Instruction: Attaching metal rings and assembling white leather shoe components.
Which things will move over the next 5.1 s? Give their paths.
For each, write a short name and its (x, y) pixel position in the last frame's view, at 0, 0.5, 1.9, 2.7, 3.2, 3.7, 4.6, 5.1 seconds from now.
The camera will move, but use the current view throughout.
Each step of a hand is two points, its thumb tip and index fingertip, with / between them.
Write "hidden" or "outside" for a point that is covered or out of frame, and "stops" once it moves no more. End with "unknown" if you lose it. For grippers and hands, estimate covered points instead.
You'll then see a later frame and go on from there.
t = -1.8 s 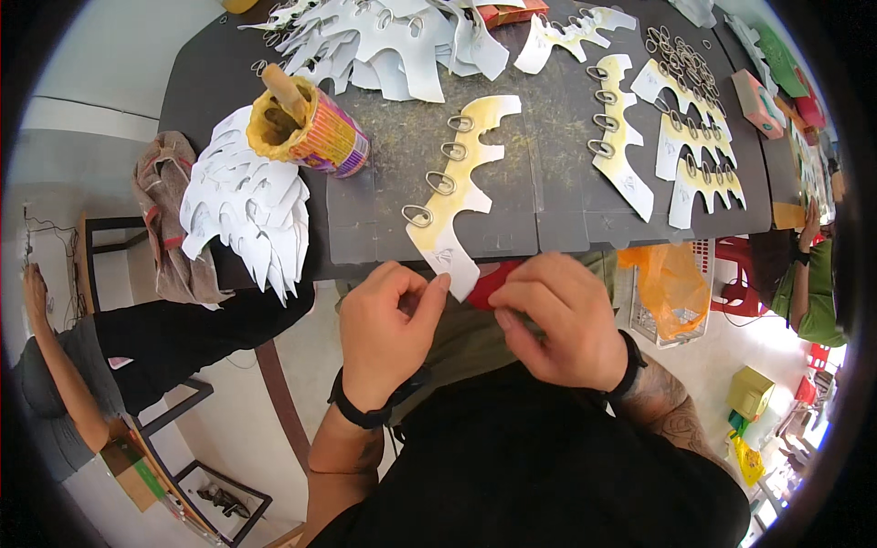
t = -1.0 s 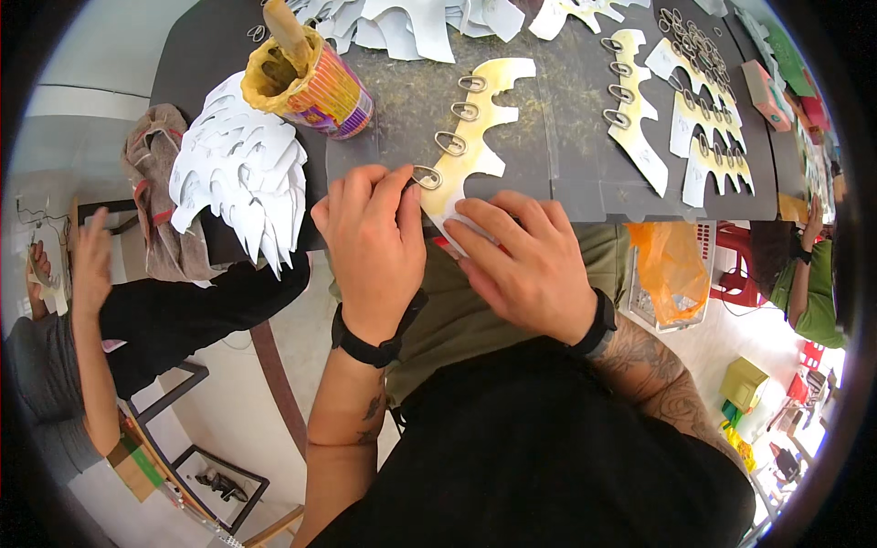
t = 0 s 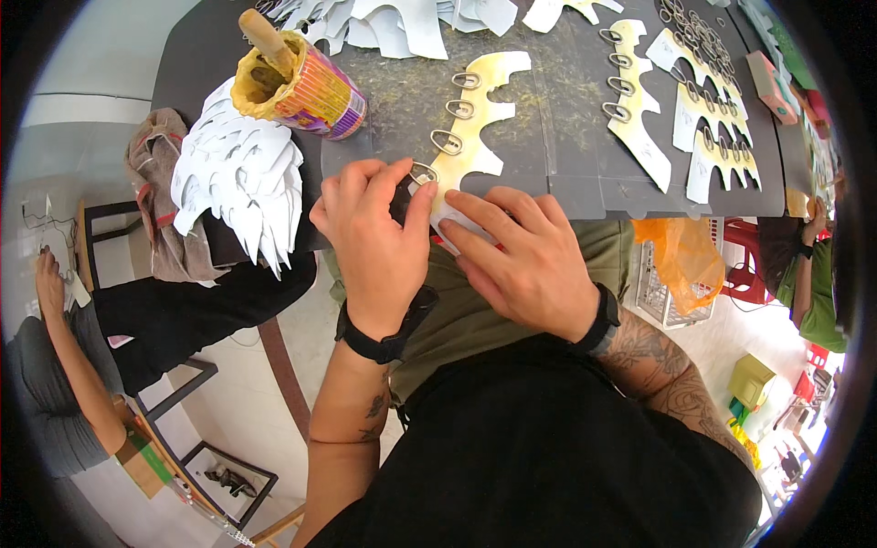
white leather shoe piece with metal rings: (462, 151) (462, 150) (462, 148) (461, 155) (453, 173) (510, 242) (524, 242) (520, 235)
left hand: (429, 190)/(410, 166) (423, 189)/(402, 171) (423, 190)/(406, 165) (381, 189)/(369, 175) (415, 251)/(358, 178) (466, 268)/(477, 209) (504, 195)/(492, 191) (504, 199)/(486, 192)
right hand: (476, 263)/(457, 227) (478, 264)/(456, 227) (478, 259)/(454, 228) (474, 264)/(454, 228) (530, 227)/(514, 201) (638, 223)/(625, 166) (559, 206)/(557, 191) (545, 204)/(542, 183)

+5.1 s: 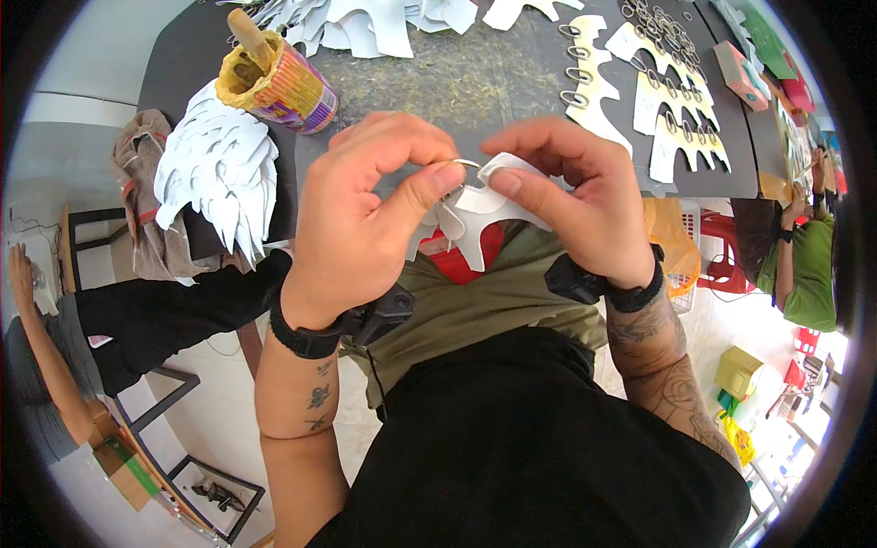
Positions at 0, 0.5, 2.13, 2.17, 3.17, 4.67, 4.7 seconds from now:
white leather shoe piece with metal rings: (477, 208) (486, 201) (470, 144) (473, 143) (471, 162) (458, 165) (458, 166)
left hand: (458, 174)/(443, 169) (476, 200)/(476, 185) (438, 190)/(460, 165) (436, 189)/(460, 162) (471, 198)/(467, 180) stops
right hand: (499, 178)/(497, 161) (516, 169)/(501, 154) (511, 199)/(510, 173) (511, 197)/(510, 170) (496, 192)/(494, 176) (494, 178)/(502, 173) (494, 178)/(502, 173)

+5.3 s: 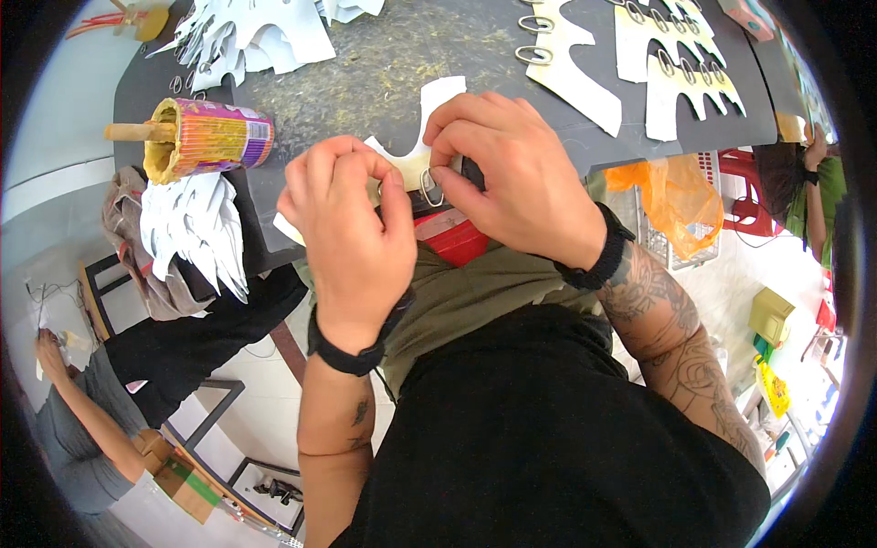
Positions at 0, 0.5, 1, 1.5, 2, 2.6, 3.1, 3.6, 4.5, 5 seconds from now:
white leather shoe piece with metal rings: (404, 170) (417, 157) (418, 155) (414, 160) (421, 151) (427, 140) (424, 149) (416, 158) stops
left hand: (397, 183)/(393, 176) (426, 189)/(419, 181) (424, 185)/(415, 179) (408, 176)/(402, 173) (427, 183)/(418, 177) (410, 171)/(406, 163) (409, 170)/(404, 162) (426, 187)/(415, 181) (396, 185)/(388, 183) (401, 180)/(391, 170)

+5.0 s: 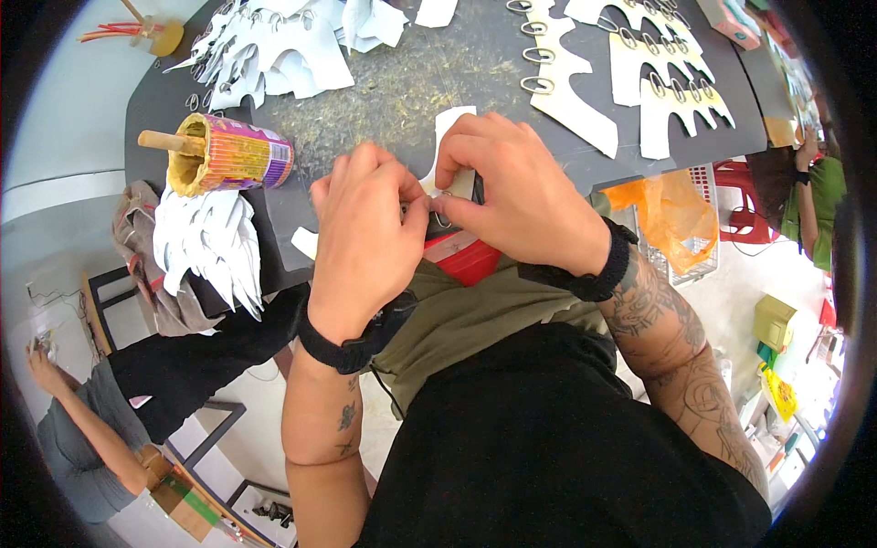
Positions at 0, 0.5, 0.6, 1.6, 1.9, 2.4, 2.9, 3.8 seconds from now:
white leather shoe piece with metal rings: (426, 185) (396, 203) (398, 203) (401, 204) (403, 202) (409, 198) (407, 200) (407, 205)
left hand: (416, 204)/(406, 194) (468, 274)/(447, 236) (472, 273)/(445, 223) (478, 264)/(447, 216) (479, 261)/(453, 209) stops
right hand: (453, 196)/(458, 184) (455, 193)/(463, 175) (458, 198)/(462, 179) (470, 204)/(469, 188) (464, 192)/(468, 178) (474, 197)/(477, 181) (468, 195)/(476, 178) (473, 197)/(472, 171)

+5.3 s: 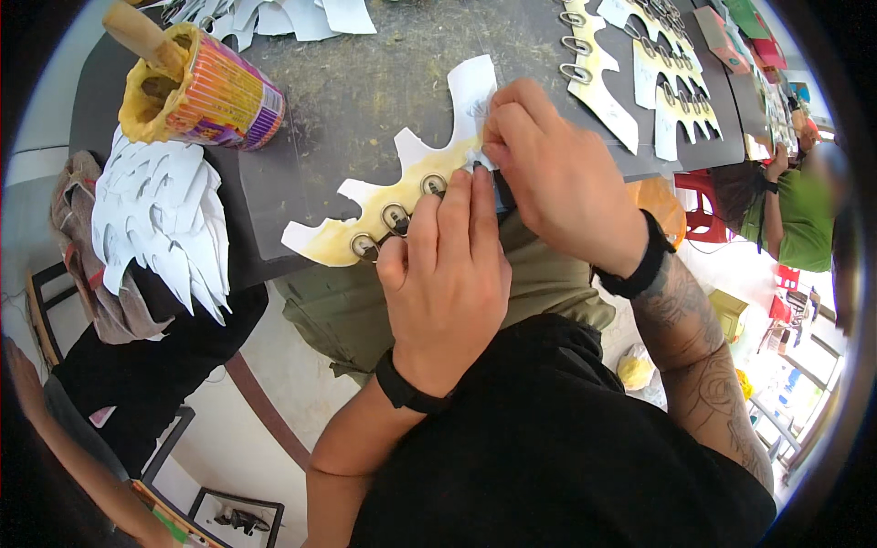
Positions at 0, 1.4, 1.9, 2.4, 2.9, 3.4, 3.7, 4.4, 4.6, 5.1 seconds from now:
white leather shoe piece with metal rings: (414, 181) (415, 183) (398, 191) (401, 193) (419, 176) (413, 185) stops
left hand: (486, 244)/(475, 180) (507, 214)/(481, 174) (516, 237)/(510, 231) (532, 232)/(517, 197) (498, 225)/(483, 169) (489, 229)/(481, 175) (496, 242)/(477, 178) stops
right hand: (500, 155)/(507, 138) (506, 150)/(522, 122) (468, 219)/(417, 206) (465, 234)/(417, 230) (562, 147)/(537, 139) (544, 185)/(505, 159) (545, 193)/(509, 160) (502, 166)/(508, 147) (498, 169)/(509, 149) (509, 161)/(525, 155)

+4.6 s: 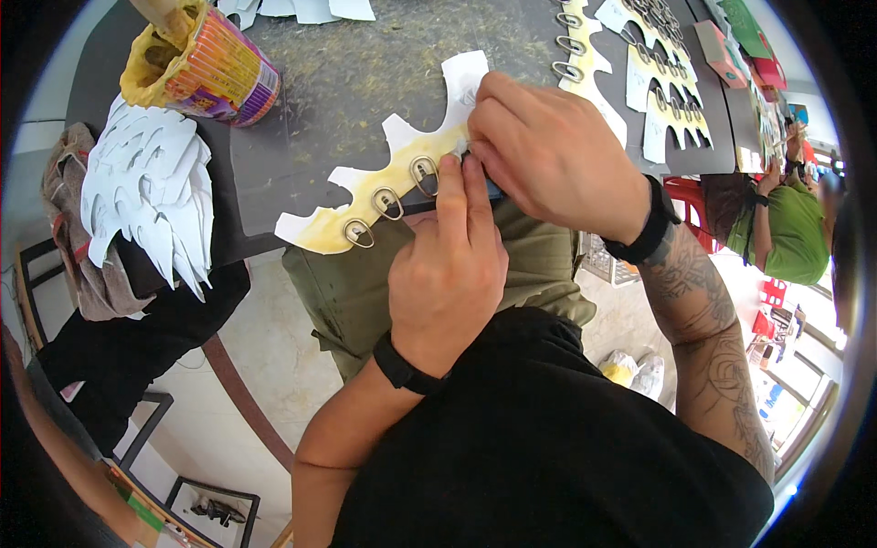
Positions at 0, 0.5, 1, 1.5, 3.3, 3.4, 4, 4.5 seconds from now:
white leather shoe piece with metal rings: (403, 166) (403, 167) (402, 170) (399, 165) (397, 166) (397, 167) (414, 133) (436, 133)
left hand: (477, 229)/(466, 161) (475, 229)/(466, 160) (468, 226)/(473, 164) (471, 217)/(475, 158) (460, 222)/(443, 192) (459, 223)/(443, 192) (457, 167)/(456, 145) (440, 154)/(426, 147)
right hand: (485, 156)/(498, 137) (497, 149)/(513, 144) (497, 153)/(511, 146) (501, 145)/(524, 129) (527, 228)/(509, 192) (529, 228)/(511, 192) (502, 150)/(502, 126) (478, 148)/(490, 137)

